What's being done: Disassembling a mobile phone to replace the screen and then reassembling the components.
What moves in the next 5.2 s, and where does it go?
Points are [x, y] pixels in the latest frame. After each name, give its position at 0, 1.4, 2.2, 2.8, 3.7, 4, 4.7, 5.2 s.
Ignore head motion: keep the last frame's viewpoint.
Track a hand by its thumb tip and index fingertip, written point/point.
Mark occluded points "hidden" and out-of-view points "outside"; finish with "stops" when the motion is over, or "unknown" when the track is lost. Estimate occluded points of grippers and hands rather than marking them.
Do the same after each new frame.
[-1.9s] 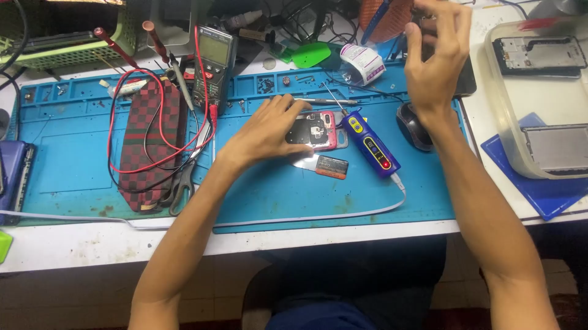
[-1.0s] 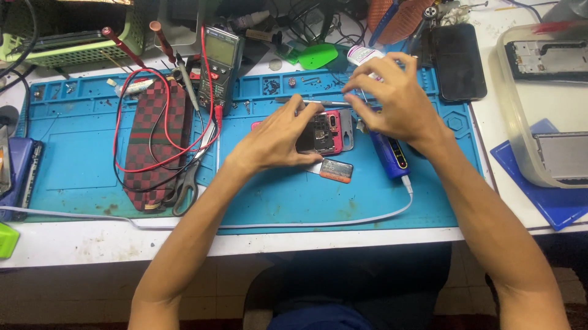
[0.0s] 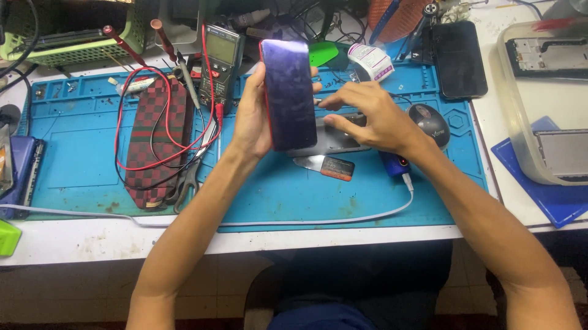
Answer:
smartphone body with screen and battery: [289, 94] [302, 82] [297, 96] [303, 98] [319, 106] [320, 107] [315, 118] [307, 136]
red phone housing frame: [287, 95] [308, 79] [302, 96] [306, 98] [322, 106] [323, 107] [318, 118] [309, 134]
left hand: [263, 63]/[303, 60] [308, 95]/[281, 63] [324, 110]/[286, 65] [332, 106]/[278, 59] [330, 105]/[304, 65] [343, 118]/[306, 59] [337, 132]/[327, 91] [320, 99]/[303, 122]
right hand: [325, 118]/[322, 109] [314, 135]/[315, 80] [321, 143]/[306, 114] [328, 138]/[317, 119] [341, 101]/[338, 61] [348, 88]/[341, 70] [346, 119]/[325, 83] [349, 132]/[316, 98]

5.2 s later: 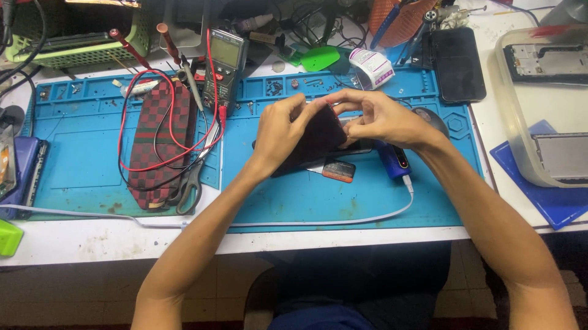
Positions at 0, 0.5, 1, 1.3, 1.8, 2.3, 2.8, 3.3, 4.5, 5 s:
smartphone body with screen and battery: [308, 138] [311, 128] [304, 132] [301, 136] [310, 70] [294, 84] [293, 87] [297, 89] [312, 108] [316, 113]
red phone housing frame: [311, 136] [314, 127] [307, 131] [303, 135] [311, 71] [302, 79] [299, 79] [306, 87] [317, 108] [320, 114]
left hand: [322, 101]/[304, 124] [326, 151]/[319, 100] [318, 161]/[330, 110] [305, 164]/[334, 119] [278, 105]/[247, 46] [287, 88]/[274, 64] [285, 91]/[276, 71] [288, 91]/[278, 63] [302, 104]/[298, 77] [310, 107]/[308, 74]
right hand: [350, 133]/[317, 100] [346, 130]/[324, 94] [343, 114]/[336, 109] [346, 128]/[329, 124] [359, 91]/[344, 79] [336, 123]/[321, 101] [335, 111]/[321, 93] [334, 133]/[319, 112] [328, 127]/[324, 118] [335, 121]/[337, 62]

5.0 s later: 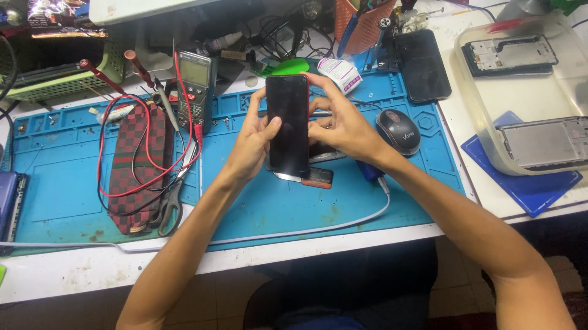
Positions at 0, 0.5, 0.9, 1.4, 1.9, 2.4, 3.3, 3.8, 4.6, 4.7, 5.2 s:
smartphone body with screen and battery: [288, 124] [293, 129] [264, 108] [259, 107] [267, 102] [269, 104] [289, 122] [293, 121] [295, 119] [294, 118] [276, 115]
red phone housing frame: [291, 124] [297, 129] [268, 107] [261, 106] [269, 101] [271, 101] [295, 123] [298, 121] [299, 118] [298, 117] [281, 113]
left hand: [281, 119]/[276, 87] [295, 125]/[282, 86] [282, 116]/[259, 83] [272, 115]/[232, 70] [278, 116]/[238, 67] [279, 119]/[244, 65] [301, 144]/[275, 80] [306, 148]/[273, 83] [300, 149]/[277, 81] [298, 151]/[278, 79] [282, 121]/[267, 85]
right hand: [305, 130]/[300, 73] [312, 110]/[302, 76] [297, 120]/[282, 93] [284, 151]/[265, 107] [289, 150]/[271, 98] [295, 148]/[277, 109] [306, 116]/[300, 75] [313, 114]/[301, 84] [319, 106]/[304, 96] [318, 108]/[304, 99] [302, 116]/[290, 90]

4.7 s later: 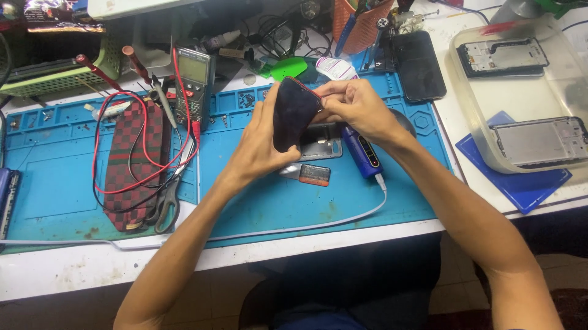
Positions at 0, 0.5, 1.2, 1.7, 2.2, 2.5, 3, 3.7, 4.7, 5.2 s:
smartphone body with screen and battery: [294, 116] [275, 113] [270, 114] [270, 120] [276, 126] [278, 129] [280, 133] [281, 132] [273, 134] [273, 136]
red phone housing frame: [298, 116] [281, 111] [276, 108] [278, 118] [277, 125] [279, 129] [281, 132] [282, 132] [281, 132] [299, 132]
left hand: [297, 149]/[278, 78] [281, 119]/[267, 84] [275, 126]/[261, 84] [274, 134]/[269, 83] [261, 141]/[272, 103] [263, 141]/[298, 94] [265, 138]/[301, 98] [268, 138]/[292, 97] [282, 115]/[288, 103] [294, 118]/[280, 90]
right hand: [318, 106]/[304, 97] [302, 113]/[290, 88] [282, 153]/[277, 97] [279, 163]/[280, 99] [291, 123]/[310, 79] [327, 87]/[320, 80] [322, 88]/[318, 81] [321, 93]/[308, 82] [292, 119]/[301, 85] [278, 146]/[282, 80]

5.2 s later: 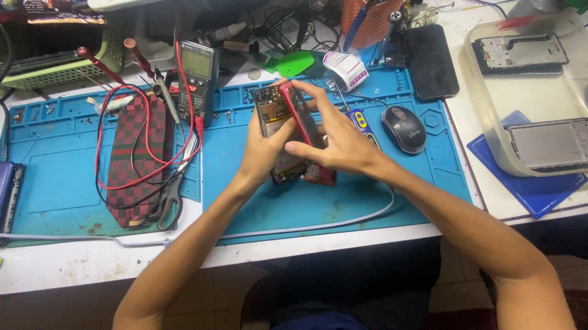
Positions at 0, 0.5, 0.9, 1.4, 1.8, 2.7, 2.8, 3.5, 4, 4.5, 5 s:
smartphone body with screen and battery: [278, 134] [241, 110] [239, 110] [225, 103] [265, 124] [282, 136] [281, 136] [283, 139] [284, 140] [287, 145] [286, 145]
red phone housing frame: [306, 131] [319, 127] [306, 128] [293, 169] [293, 174] stops
left hand: [301, 115]/[287, 85] [230, 88]/[259, 87] [211, 82]/[249, 82] [188, 79]/[225, 78] [230, 86]/[286, 100] [260, 101]/[312, 111] [263, 105]/[310, 111] [268, 102]/[316, 114] [267, 99]/[318, 128] [270, 101]/[319, 141] [271, 99]/[319, 143]
right hand: [284, 145]/[288, 76] [319, 105]/[309, 85] [321, 125]/[308, 83] [298, 133]/[302, 151] [309, 106]/[304, 98] [303, 125]/[302, 107] [304, 125]/[302, 107] [304, 129]/[308, 113] [308, 130]/[311, 120] [303, 118]/[304, 103] [298, 124]/[306, 93]

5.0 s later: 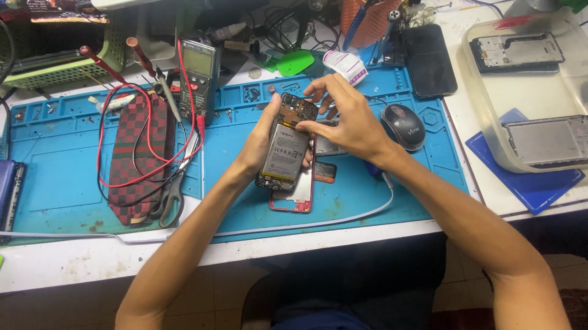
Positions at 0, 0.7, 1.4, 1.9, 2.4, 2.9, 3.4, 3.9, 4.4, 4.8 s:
smartphone body with screen and battery: [287, 143] [290, 148] [291, 150] [280, 138] [240, 107] [240, 103] [262, 117] [283, 139] [287, 147] [291, 148]
left hand: [271, 98]/[319, 141] [279, 103]/[322, 142] [279, 107]/[322, 139] [267, 89]/[314, 115] [210, 68]/[254, 85] [208, 67]/[247, 53] [239, 81]/[289, 97] [274, 104]/[313, 131] [284, 112]/[315, 141] [288, 110]/[313, 138]
right hand: [298, 122]/[306, 92] [310, 112]/[308, 105] [308, 121]/[311, 119] [326, 93]/[326, 96] [318, 96]/[318, 94] [288, 88]/[289, 81] [318, 91]/[315, 90] [304, 105]/[302, 94] [301, 108]/[299, 96] [298, 110]/[297, 102]

